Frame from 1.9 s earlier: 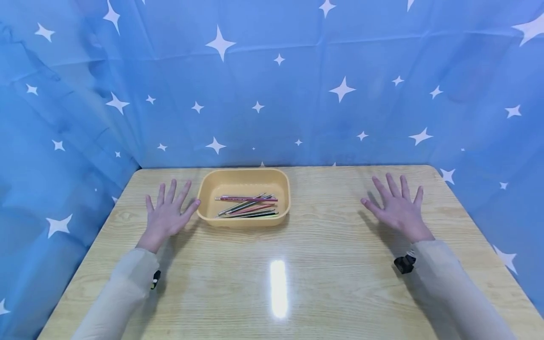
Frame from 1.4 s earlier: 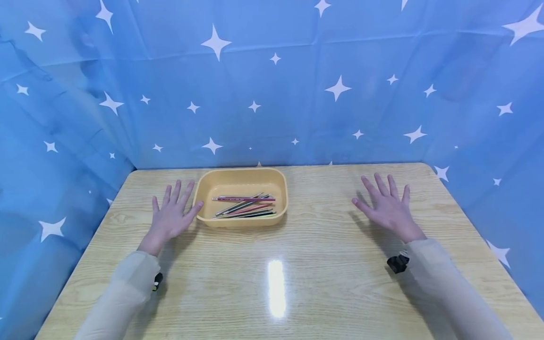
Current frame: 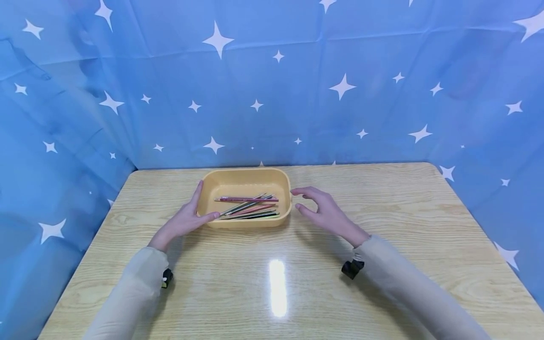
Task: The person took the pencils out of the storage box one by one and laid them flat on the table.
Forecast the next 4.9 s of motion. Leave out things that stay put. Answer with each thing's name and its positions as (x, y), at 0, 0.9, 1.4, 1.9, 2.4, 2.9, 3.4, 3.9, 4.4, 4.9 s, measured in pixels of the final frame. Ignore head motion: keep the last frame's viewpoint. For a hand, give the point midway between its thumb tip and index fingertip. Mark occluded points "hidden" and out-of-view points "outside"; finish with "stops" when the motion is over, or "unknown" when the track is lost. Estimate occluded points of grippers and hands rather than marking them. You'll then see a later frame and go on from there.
red and black striped pencil: (249, 199) (249, 199) (248, 199) (246, 201) (245, 193) (277, 173) (311, 182) (343, 189) (350, 200) (346, 204)
right hand: (301, 199) (265, 199) (259, 203) (258, 204) (264, 199) (293, 184) (325, 190) (353, 193) (359, 202) (353, 205)

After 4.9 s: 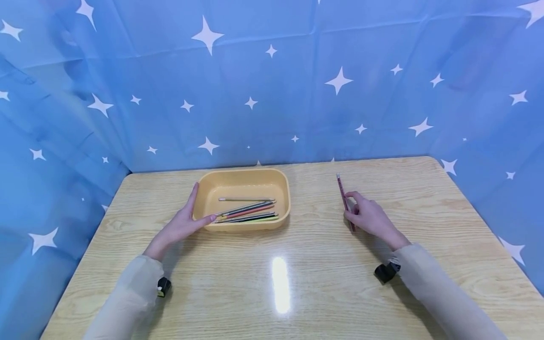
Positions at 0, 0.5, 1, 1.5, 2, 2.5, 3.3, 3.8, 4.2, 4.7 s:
right hand: (352, 203) (352, 204) (346, 200) (316, 200) (287, 197) (262, 206) (249, 201) (252, 201) (255, 200) (252, 196)

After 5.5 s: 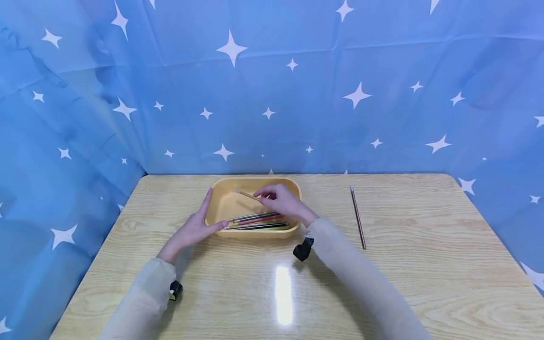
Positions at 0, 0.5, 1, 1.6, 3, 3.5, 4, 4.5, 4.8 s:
natural wood pencil: (259, 199) (281, 195) (320, 198) (361, 202) (367, 214) stops
right hand: (263, 199) (287, 195) (324, 196) (367, 200) (373, 208) (374, 209) (363, 207) (343, 210) (331, 211)

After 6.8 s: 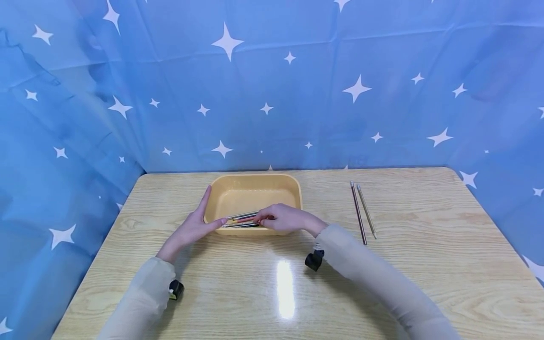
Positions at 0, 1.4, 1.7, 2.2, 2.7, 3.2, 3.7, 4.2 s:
neon green pencil: (259, 225) (258, 221) (257, 217) (290, 211) (343, 216) (371, 220) (386, 222) (383, 217)
right hand: (264, 224) (260, 218) (263, 213) (298, 208) (347, 210) (375, 216) (393, 216) (389, 213)

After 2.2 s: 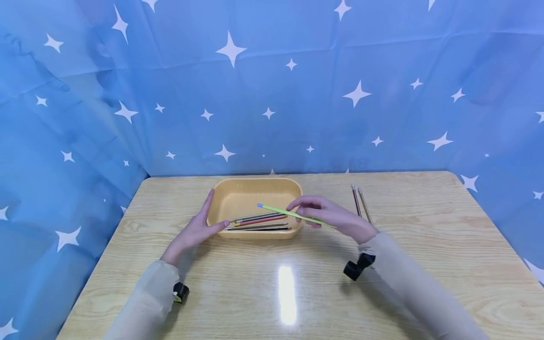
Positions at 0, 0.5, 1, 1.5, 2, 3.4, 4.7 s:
neon green pencil: (292, 213) (344, 219) (372, 223) (388, 225) (384, 220) (380, 219) (380, 219)
right hand: (300, 211) (348, 212) (376, 218) (394, 219) (390, 216) (376, 220) (270, 230)

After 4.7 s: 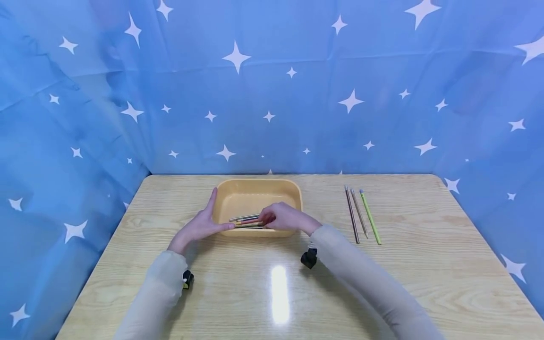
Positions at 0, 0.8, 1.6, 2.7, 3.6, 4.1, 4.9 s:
tan wooden pencil: (259, 225) (259, 225) (261, 225) (278, 203) (354, 204) (383, 207) (378, 213)
right hand: (269, 226) (268, 227) (268, 226) (290, 205) (365, 205) (393, 207) (388, 215)

